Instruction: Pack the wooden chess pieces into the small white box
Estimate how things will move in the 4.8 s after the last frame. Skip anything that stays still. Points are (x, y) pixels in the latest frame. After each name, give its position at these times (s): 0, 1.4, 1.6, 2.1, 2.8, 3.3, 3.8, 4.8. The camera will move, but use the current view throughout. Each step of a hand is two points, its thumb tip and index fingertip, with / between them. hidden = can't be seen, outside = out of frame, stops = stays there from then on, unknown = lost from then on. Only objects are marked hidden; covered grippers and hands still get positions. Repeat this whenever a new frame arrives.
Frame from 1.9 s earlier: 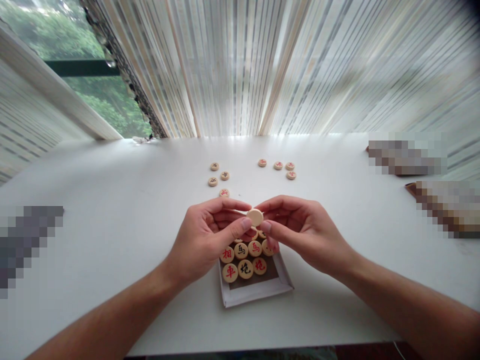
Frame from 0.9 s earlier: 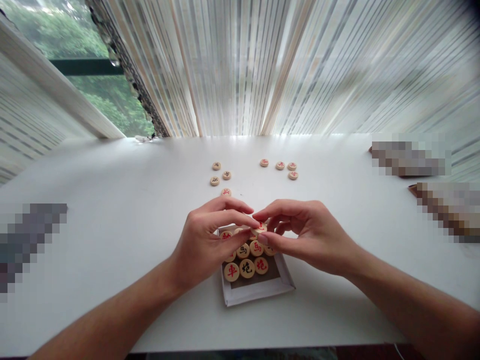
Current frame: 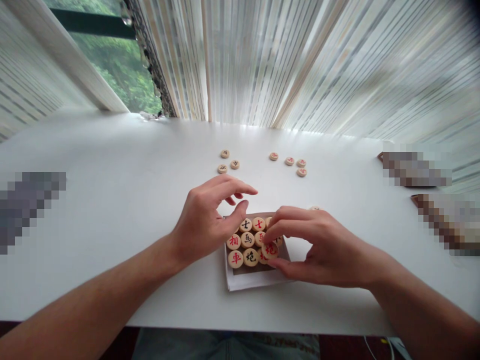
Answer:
left hand: (244, 200)/(257, 196) (233, 183)/(238, 177) (232, 178)/(235, 175) (229, 179)/(235, 177) (223, 171)/(228, 169) (218, 168)/(222, 166) (219, 169)/(222, 168) (224, 176)/(224, 171)
right hand: (272, 257)/(268, 254) (288, 191)/(299, 212) (290, 185)/(299, 206) (284, 193)/(290, 208) (319, 159)/(304, 176) (318, 161)/(304, 176) (315, 160)/(307, 174) (291, 180)/(293, 193)

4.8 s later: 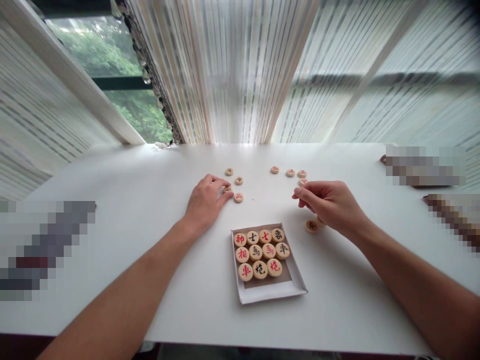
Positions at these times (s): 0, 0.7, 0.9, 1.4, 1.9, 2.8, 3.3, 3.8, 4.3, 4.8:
round wooden chess piece with black 卒 character: (227, 188) (254, 215) (248, 214) (241, 214) (234, 214) (275, 228) (273, 222) (273, 220) (279, 228) (278, 224)
left hand: (231, 191)/(231, 186) (252, 205)/(258, 199) (242, 200)/(245, 195) (242, 220)/(247, 214) (235, 219)/(236, 218) (266, 229)/(272, 223) (282, 233)/(281, 222) (283, 235)/(277, 211) (289, 244)/(289, 225) (287, 237)/(282, 214)
right hand: (294, 191)/(297, 203) (276, 213)/(276, 223) (279, 207)/(277, 215) (278, 208)/(276, 215) (280, 209)/(277, 215) (274, 240)/(270, 221) (275, 238)/(274, 220) (275, 232)/(268, 213) (272, 237)/(278, 230) (276, 239)/(274, 221)

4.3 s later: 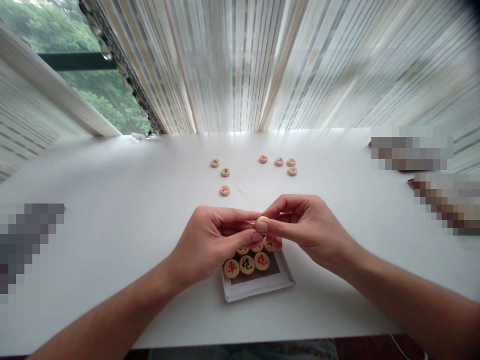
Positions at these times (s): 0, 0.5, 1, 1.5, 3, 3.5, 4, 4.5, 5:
round wooden chess piece with black 卒 character: (262, 224) (261, 220) (262, 226) (257, 216) (256, 215) (260, 216) (261, 222) (258, 214) (259, 214)
left hand: (273, 241)/(273, 220) (270, 234)/(266, 208) (269, 245)/(273, 216) (267, 229)/(261, 199) (258, 223)/(256, 205) (261, 228)/(261, 212) (265, 234)/(273, 216) (254, 224)/(259, 207) (262, 226)/(259, 207)
right hand: (255, 234)/(263, 225) (258, 236)/(258, 216) (258, 242)/(264, 225) (260, 222)/(256, 203) (259, 228)/(253, 204) (255, 225)/(249, 220) (254, 232)/(251, 231) (256, 230)/(246, 216) (255, 234)/(253, 209)

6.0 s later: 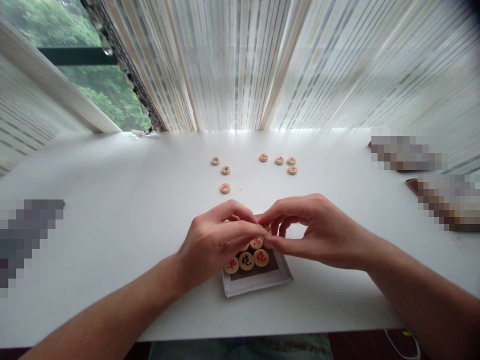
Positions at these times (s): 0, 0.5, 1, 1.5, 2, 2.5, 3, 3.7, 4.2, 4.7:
round wooden chess piece with black 卒 character: (266, 232) (280, 261) (276, 262) (274, 257) stops
round wooden chess piece with black 卒 character: (226, 170) (226, 170) (226, 170) (226, 170) (226, 170) (226, 170) (216, 176) (210, 181) (230, 189) (257, 218)
left hand: (257, 233)/(265, 234) (242, 214)/(255, 211) (242, 213)/(257, 211) (241, 211)/(255, 209) (196, 167)/(198, 162) (212, 178)/(222, 166) (216, 184)/(222, 181) (213, 185)/(218, 180) (237, 188)/(235, 183) (267, 219)/(263, 211)
right hand: (263, 243)/(258, 235) (284, 270)/(281, 267) (283, 268)/(285, 271) (284, 266)/(288, 276) (295, 166)/(302, 184) (277, 189)/(279, 197) (277, 191)/(277, 198) (276, 193)/(276, 201) (268, 205)/(268, 210) (263, 221)/(266, 230)

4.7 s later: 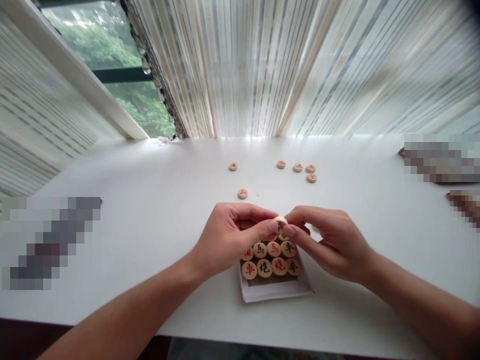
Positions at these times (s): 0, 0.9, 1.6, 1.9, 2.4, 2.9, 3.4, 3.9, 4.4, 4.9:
round wooden chess piece with black 卒 character: (280, 224) (286, 224) (284, 221) (286, 221) (288, 224) (287, 222) (292, 225) (292, 227) (287, 218) (284, 217)
left hand: (289, 226)/(284, 218) (287, 229)/(290, 224) (288, 225)/(282, 207) (286, 223)/(284, 208) (292, 233)/(288, 216) (293, 233)/(288, 212) (289, 231)/(291, 221) (288, 244)/(289, 229) (283, 229)/(281, 218) (283, 230)/(280, 211)
right hand: (284, 228)/(286, 237) (279, 238)/(282, 227) (284, 224)/(279, 220) (282, 241)/(278, 217) (279, 244)/(278, 219) (283, 225)/(276, 207) (281, 248)/(278, 215) (281, 236)/(276, 217) (283, 228)/(279, 210) (283, 228)/(278, 209)

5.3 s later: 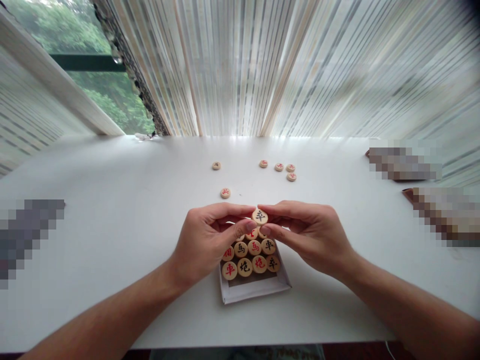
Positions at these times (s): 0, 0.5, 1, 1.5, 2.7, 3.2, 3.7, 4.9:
round wooden chess piece with black 卒 character: (259, 216) (261, 222) (261, 224) (265, 229) (265, 231) (262, 224) (261, 223) (264, 233)
left hand: (261, 228)/(257, 210) (263, 233)/(263, 211) (265, 238)/(267, 213) (261, 238)/(273, 218) (269, 242)/(280, 221) (264, 234)/(268, 220) (267, 235)/(266, 224) (248, 223)/(255, 223)
right hand: (259, 231)/(254, 211) (259, 223)/(256, 238) (262, 227)/(259, 244) (252, 248)/(257, 240) (259, 246)/(263, 243) (263, 265)/(257, 233) (256, 245)/(253, 233) (262, 244)/(258, 235)

